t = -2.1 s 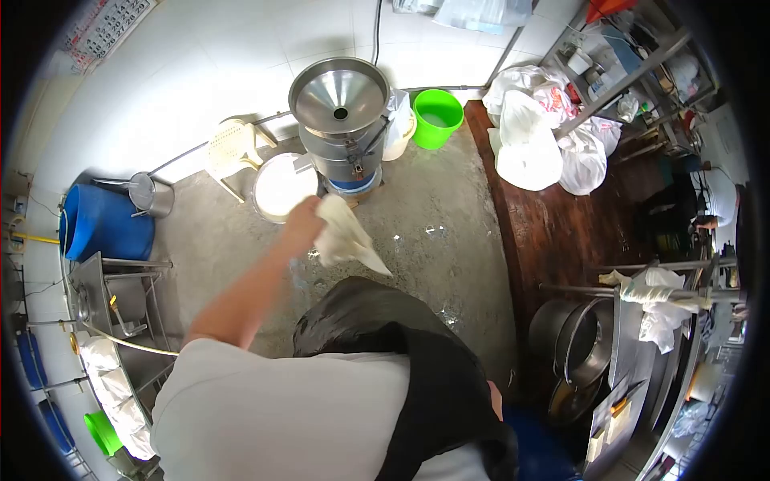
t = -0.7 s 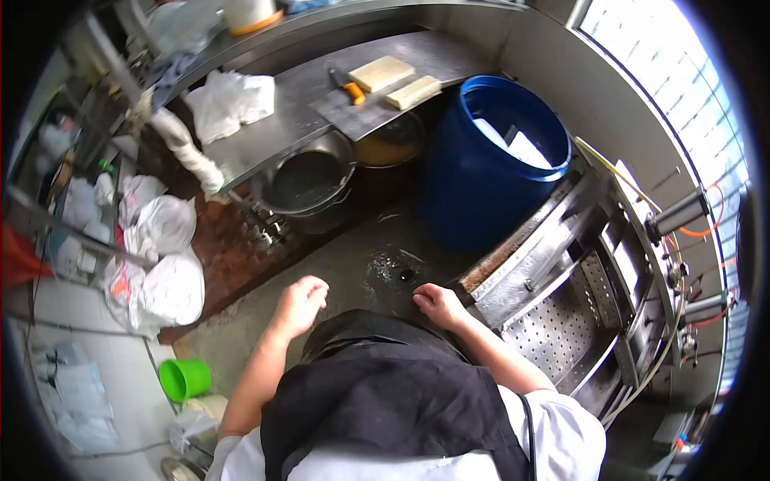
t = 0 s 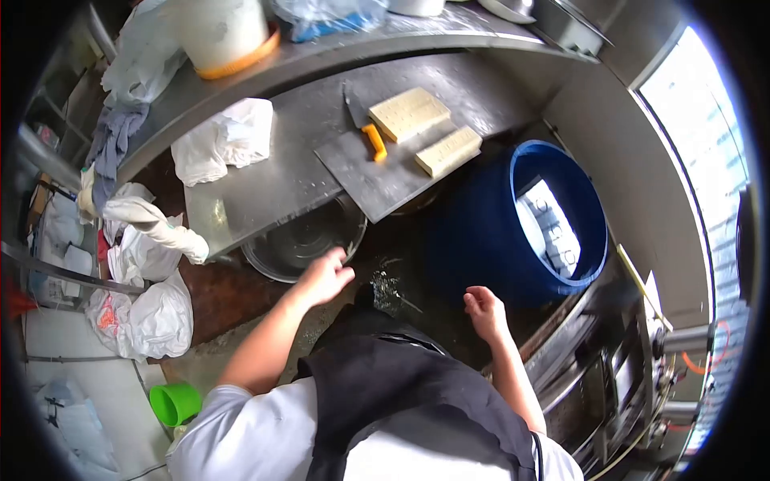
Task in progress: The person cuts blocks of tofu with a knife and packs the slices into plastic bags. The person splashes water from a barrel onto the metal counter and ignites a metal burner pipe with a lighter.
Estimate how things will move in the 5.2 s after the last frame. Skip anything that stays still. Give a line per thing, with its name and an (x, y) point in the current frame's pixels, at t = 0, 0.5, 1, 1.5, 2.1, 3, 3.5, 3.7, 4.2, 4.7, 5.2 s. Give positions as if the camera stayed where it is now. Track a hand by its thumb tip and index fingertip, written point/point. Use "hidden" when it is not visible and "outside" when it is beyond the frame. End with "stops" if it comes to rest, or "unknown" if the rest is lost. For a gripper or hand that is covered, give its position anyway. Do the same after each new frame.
white plastic bag: (224, 139) (258, 157) (256, 206) (276, 206) (269, 203) (282, 192) (274, 181) (273, 179) (208, 206) (208, 206) (267, 199)
tofu block: (449, 150) (449, 150) (449, 150) (449, 150) (449, 150) (448, 152) (452, 149) (444, 146) (291, 166) (276, 194) (267, 187)
left hand: (352, 270)/(342, 255) (236, 129)/(231, 126) (199, 214)/(194, 221) (225, 189)/(225, 195) (231, 204)/(221, 185) (247, 174)/(232, 163) (249, 175)/(240, 169) (243, 177)/(235, 172) (246, 156)/(255, 160) (241, 191)/(236, 201) (244, 214)/(235, 196)
right hand: (466, 293)/(469, 289) (388, 189)/(390, 186) (277, 159)/(278, 141) (276, 163)/(279, 154) (269, 160)/(263, 153) (433, 142)/(474, 151) (440, 142)/(471, 132) (439, 134)/(445, 137) (291, 155)/(278, 150) (288, 176)/(289, 168) (285, 176)/(290, 174)

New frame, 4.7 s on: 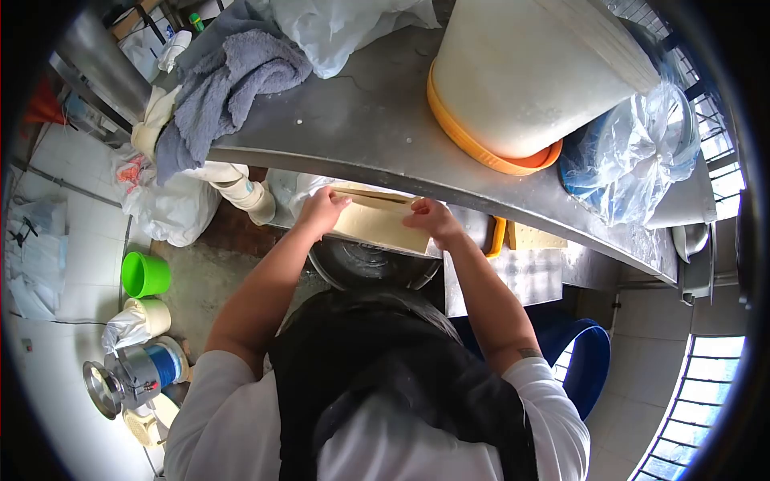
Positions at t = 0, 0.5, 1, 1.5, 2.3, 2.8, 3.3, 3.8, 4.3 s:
white plastic bag: (301, 192) (370, 228) (364, 222) (364, 226) (359, 216) (366, 220) stops
tofu block: (380, 224) (377, 214) (365, 203) (369, 210) stops
tofu block: (538, 239) (538, 239) (538, 239) (538, 239) (536, 241) (522, 246) (572, 255) (391, 215) (380, 187)
left hand: (349, 198)/(336, 198) (337, 225)/(339, 196) (330, 208)/(318, 193) (330, 211)/(328, 194) (312, 207)/(309, 209) (315, 294)/(308, 265) (372, 276)/(365, 260) (342, 188)/(335, 165) (351, 141)/(344, 132)
right hand: (404, 216)/(409, 205) (404, 219)/(407, 216) (402, 202)/(406, 208) (403, 233)/(420, 206) (537, 217)/(550, 211) (561, 223)/(563, 227) (580, 243)/(593, 234) (446, 213)/(456, 190) (430, 159)/(433, 149)

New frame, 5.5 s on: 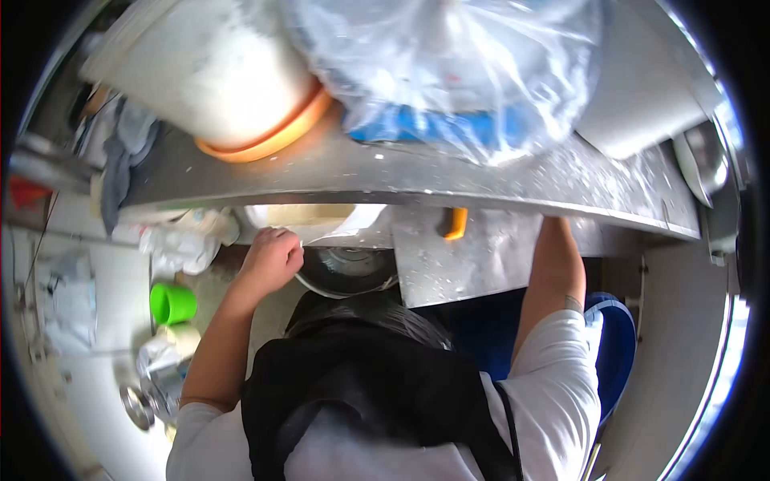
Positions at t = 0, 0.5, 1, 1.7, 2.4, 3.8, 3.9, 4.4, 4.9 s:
white plastic bag: (319, 222) (319, 222) (319, 222) (319, 222) (291, 224) (241, 228) (243, 230) (245, 227) (269, 213)
tofu block: hidden hidden (385, 189) (314, 207) (290, 200) hidden hidden hidden hidden
metal cutting sheet: (467, 255) (467, 255) (467, 255) (467, 255) (467, 255) (467, 255) (467, 255) (467, 255) (500, 244)
orange-handled knife: (457, 222) (457, 222) (457, 222) (457, 222) (457, 222) (457, 222) (457, 222) (457, 222) (469, 190)
left hand: (300, 249)/(291, 250) (268, 317)/(258, 321) (321, 196)/(327, 184) (269, 192)/(264, 197) (242, 222)/(235, 222) (194, 137)/(194, 131) (198, 139)/(196, 133) (220, 162)/(212, 145) (276, 188)/(251, 173)
right hand: (528, 166)/(537, 162) (554, 152)/(551, 146) (504, 150)/(492, 136) (340, 194)/(360, 180) (334, 188)/(355, 166) (280, 222)/(295, 218) (268, 222)/(285, 218) (294, 207)/(305, 196) (440, 234)/(466, 211)

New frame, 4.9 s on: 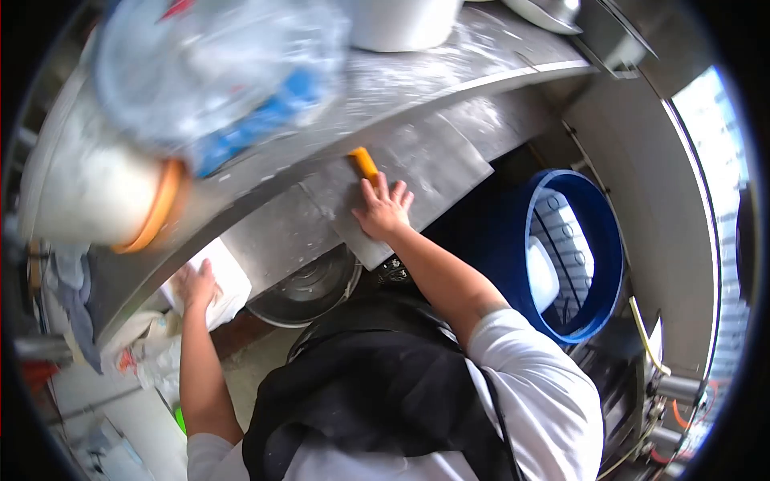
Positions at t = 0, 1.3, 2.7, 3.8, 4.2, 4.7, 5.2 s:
metal cutting sheet: (409, 186) (490, 145) stops
orange-handled knife: (362, 161) (413, 97) stops
white plastic jug scoop: (540, 274) (561, 283) (582, 273) (559, 313) (476, 298) outside outside
left hand: (207, 260)/(182, 261) (315, 258)/(305, 245) (403, 233)/(370, 193) (325, 259)/(302, 226) (324, 263)/(307, 230) (321, 270)/(307, 238) (412, 420)/(404, 413)
right hand: (357, 212)/(368, 179) (577, 269)/(589, 264) (557, 273)/(564, 258) (559, 280)/(566, 252) (487, 237)/(511, 212) (452, 479)/(490, 476) outside

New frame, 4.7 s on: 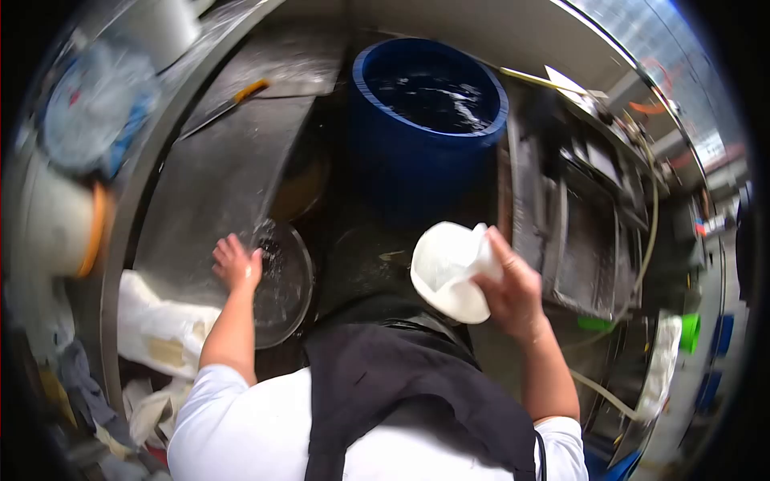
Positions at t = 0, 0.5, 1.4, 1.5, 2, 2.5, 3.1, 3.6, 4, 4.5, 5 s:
white plastic jug scoop: (455, 272) (573, 425) (638, 375) (630, 388) (656, 408) (647, 430) (658, 420) (658, 420) hidden hidden hidden
left hand: (257, 251)/(229, 236) (435, 306)/(425, 308) (617, 310)/(614, 297) (622, 306)/(620, 294) (627, 337)/(632, 330) (628, 341)/(630, 333) (648, 293)/(650, 284) (643, 262)/(645, 247) (645, 261)/(646, 247) (648, 258)/(647, 245) (649, 252)/(648, 239)
right hand: (473, 274)/(492, 228) (574, 398)/(581, 387) (627, 393)/(629, 393) (618, 404)/(618, 404) (644, 423)/(643, 425) (647, 435)/(643, 441) (647, 364)/(645, 363) (667, 308)/(665, 308) (687, 264)/(686, 263) (690, 227)/(689, 226) (699, 221)/(699, 221)

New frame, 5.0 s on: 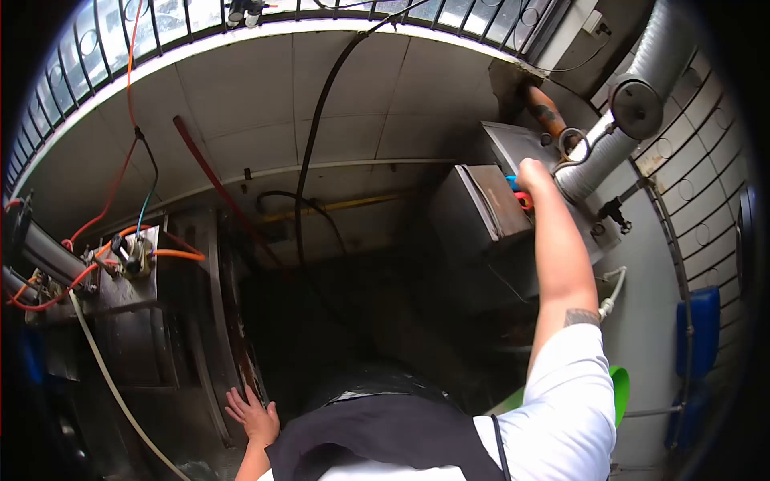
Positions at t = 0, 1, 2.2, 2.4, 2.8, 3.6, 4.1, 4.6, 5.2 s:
blue long-neck lighter: (514, 183) (440, 227) (318, 282) (333, 273) (369, 213) (401, 178) (412, 178) (408, 176) (417, 173)
long thin metal burner pipe: hidden (405, 16) (264, 181) (260, 237) (298, 263) (315, 256) (322, 252) (327, 249) (333, 251)
left hand: (272, 398)/(246, 380) (355, 54)/(345, 53) (262, 335)/(259, 343) (263, 364)/(258, 376) (281, 387)/(274, 400) (288, 385)/(281, 401) (288, 381)/(284, 395) (291, 377)/(284, 392) (294, 375)/(286, 389)
right hand: (525, 172)/(526, 169) (433, 240)/(437, 237) (322, 301)/(317, 282) (342, 287)/(343, 271) (373, 224)/(382, 217) (405, 195)/(412, 184) (415, 195)/(421, 185) (422, 190)/(423, 179) (420, 192)/(426, 185)

